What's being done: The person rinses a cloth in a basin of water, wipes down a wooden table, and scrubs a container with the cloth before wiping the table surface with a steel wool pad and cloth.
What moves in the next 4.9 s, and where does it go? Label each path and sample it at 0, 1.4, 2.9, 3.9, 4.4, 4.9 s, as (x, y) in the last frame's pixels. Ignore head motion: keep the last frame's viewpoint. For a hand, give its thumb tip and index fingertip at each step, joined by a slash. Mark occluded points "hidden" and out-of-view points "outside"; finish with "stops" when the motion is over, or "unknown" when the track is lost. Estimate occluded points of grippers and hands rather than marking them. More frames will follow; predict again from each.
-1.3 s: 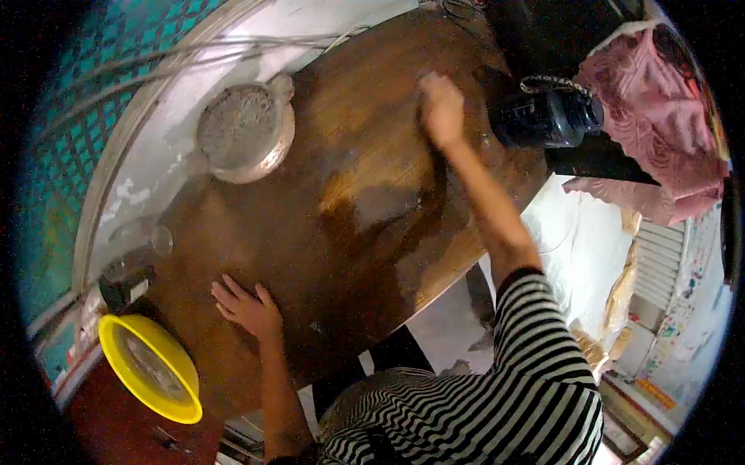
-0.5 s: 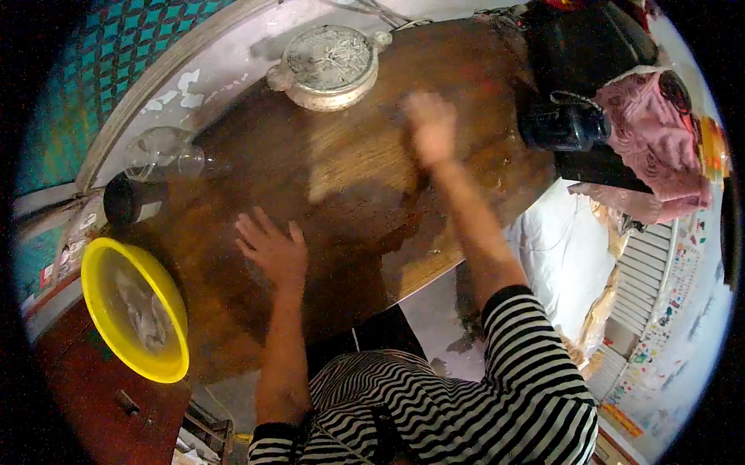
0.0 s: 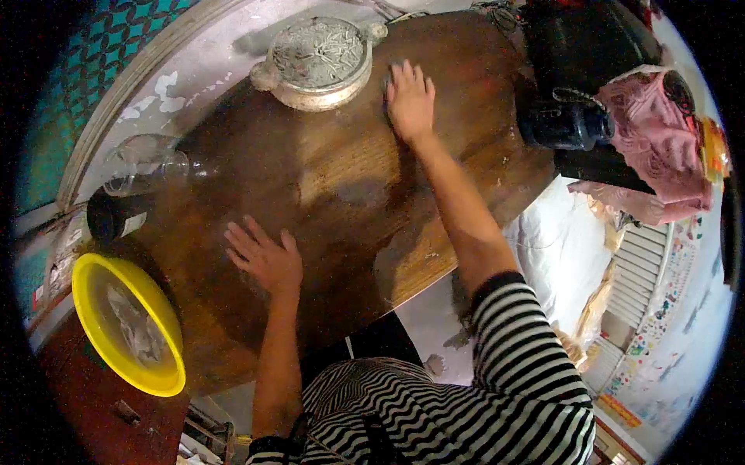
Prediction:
steel wool pad: (389, 84) (418, 138) (309, 149) (214, 211) (255, 81) (343, 244)
left hand: (282, 231)/(246, 217) (280, 229)/(244, 215) (278, 232)/(240, 219) (224, 299)/(195, 291) unknown
right hand: (390, 92)/(393, 72) (423, 142)/(419, 125) (307, 166)/(294, 149) (223, 243)/(213, 228) (246, 109)/(250, 98) (357, 263)/(351, 243)

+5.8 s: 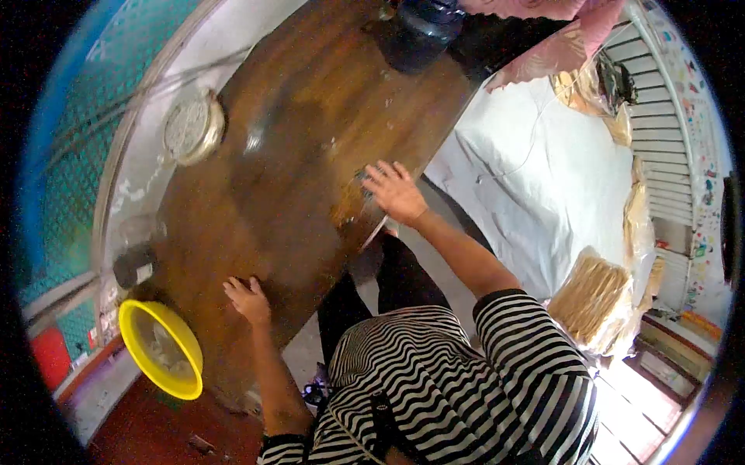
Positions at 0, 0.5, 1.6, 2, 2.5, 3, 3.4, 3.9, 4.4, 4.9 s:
steel wool pad: (368, 181) (444, 73) (398, 143) (398, 143) (398, 143) (433, 59) (385, 113) (402, 97) (374, 53) (343, 29)
dark blue water bottle: (423, 28) (423, 28) (411, 34) outside outside stops
left hand: (253, 280)/(231, 276) (310, 222)/(272, 214) (322, 231)/(271, 216) (318, 231)/(270, 216) (313, 236)/(270, 218) (316, 232)/(272, 213) (317, 230)/(271, 214) (315, 228)/(272, 211) (313, 232)/(271, 212) (315, 235)/(269, 213)
right hand: (377, 199)/(364, 182) (449, 81)/(449, 66) (417, 12)/outside outside (366, 71)/(358, 49) (432, 75)/(428, 59) (399, 125)/(379, 115) (414, 110)/(393, 101) (384, 66)/(370, 54) (319, 64)/(303, 57)

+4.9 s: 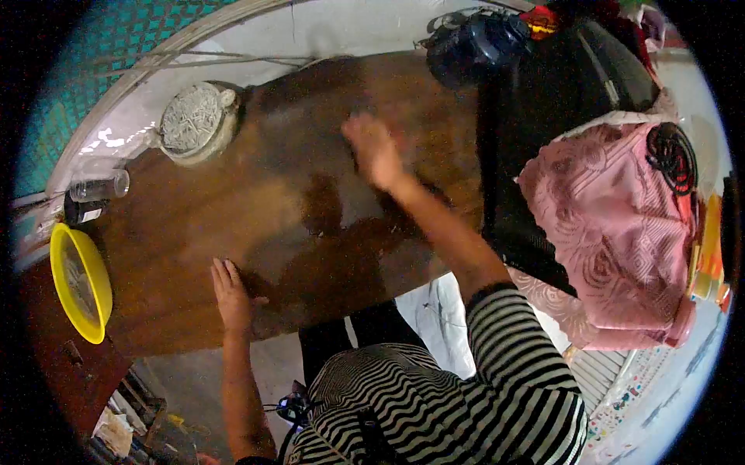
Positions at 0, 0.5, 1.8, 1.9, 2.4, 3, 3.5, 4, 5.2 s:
steel wool pad: (416, 118) (408, 72) (417, 56) (414, 48) hidden hidden (283, 80) (242, 234) (357, 224)
left hand: (257, 299)/(227, 260) (255, 296)/(228, 258) (240, 284)/(228, 259) (242, 287)/(228, 260) (250, 293)/(226, 260) (255, 302)/(222, 264) (254, 298)/(222, 264) (257, 299)/(224, 264) (178, 188)/(192, 181)
right hand: (365, 138)/(356, 119) (404, 84)/(402, 67) (410, 74)/(411, 59) (408, 65)/(410, 52) (343, 102)/(340, 84) (310, 110)/(300, 99) (288, 99)/(274, 84) (261, 253)/(242, 247) (348, 244)/(352, 221)

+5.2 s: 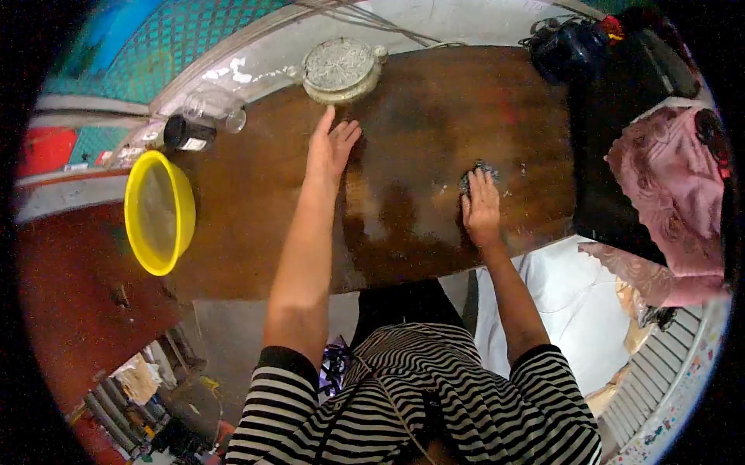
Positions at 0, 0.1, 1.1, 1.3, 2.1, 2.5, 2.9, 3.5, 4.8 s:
steel wool pad: (480, 179) (472, 174) (295, 78) (356, 65) (269, 92) (258, 96) (268, 95) (308, 83) (296, 93)
ash-filled ceramic incense burner: (341, 71) (341, 71) (270, 215) (262, 218) (248, 224) (236, 222) (230, 224) (234, 222) (254, 209)
left hand: (329, 111)/(329, 118) (329, 95)/(330, 107) (262, 252)/(258, 240) (250, 255)/(250, 240) (239, 262)/(242, 249) (234, 259)/(240, 244) (233, 261)/(239, 248) (238, 264)/(242, 249) (250, 259)/(254, 249)
right hand: (470, 197)/(478, 174) (463, 194)/(470, 169) (313, 95)/(308, 85) (364, 78)/(359, 69) (296, 101)/(289, 90) (284, 106)/(279, 94) (294, 103)/(288, 92) (319, 92)/(310, 80) (335, 83)/(330, 75)

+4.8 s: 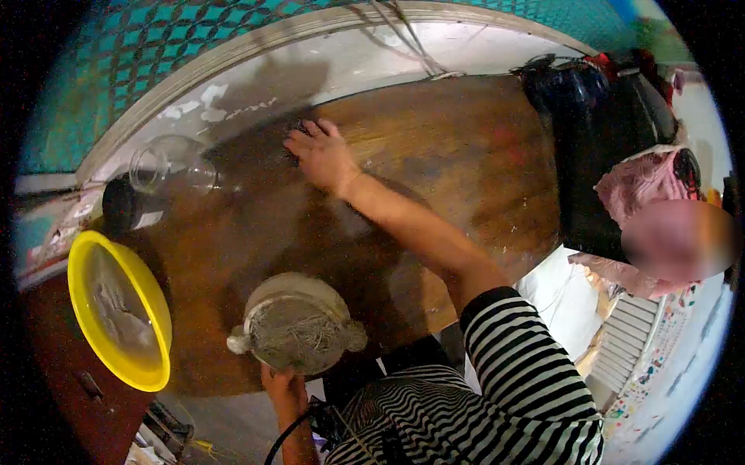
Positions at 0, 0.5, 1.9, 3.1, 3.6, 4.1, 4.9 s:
steel wool pad: (298, 139) (377, 108) hidden hidden (348, 229) stops
ash-filled ceramic incense burner: (297, 324) (306, 317) (269, 317) stops
gray cloth: (119, 312) (119, 312) (119, 312) (89, 346) (102, 340) (99, 332) (95, 325)
left hand: (287, 369)/(275, 349) (299, 360)/(284, 339) (273, 348)/(254, 323) (78, 392)/(68, 374) (78, 372)/(77, 356) (76, 368)/(74, 347) (61, 345)/(65, 331)
right hand: (341, 122)/(334, 111) (397, 115)/(387, 101) (141, 338)/(113, 331) (88, 340)/(74, 326) (98, 382)/(83, 372) (94, 378)/(97, 370) (97, 375)/(81, 355)

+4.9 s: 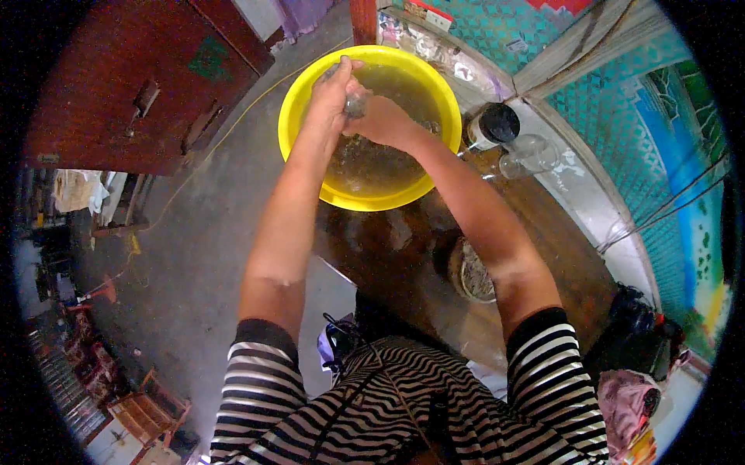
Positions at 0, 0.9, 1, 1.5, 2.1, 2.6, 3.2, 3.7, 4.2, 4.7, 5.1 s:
gray cloth: (350, 100) (494, 189) (536, 196) (540, 193) (590, 250) (613, 278) (595, 342) (553, 386) (571, 381) (584, 398) (566, 372)
left hand: (345, 57)/(359, 64) (482, 163)/(479, 139) (501, 187)/(502, 160) (416, 240)/(423, 211) unknown
right hand: (343, 123)/(343, 92) (510, 186)/(503, 174) (543, 211)/(549, 198) (528, 205)/(537, 191) (584, 262)/(590, 250) (607, 289)/(613, 279) (588, 348)/(594, 343) (544, 385)/(552, 384) (572, 393)/(577, 386) (590, 402)/(596, 397) (572, 386)/(582, 385)

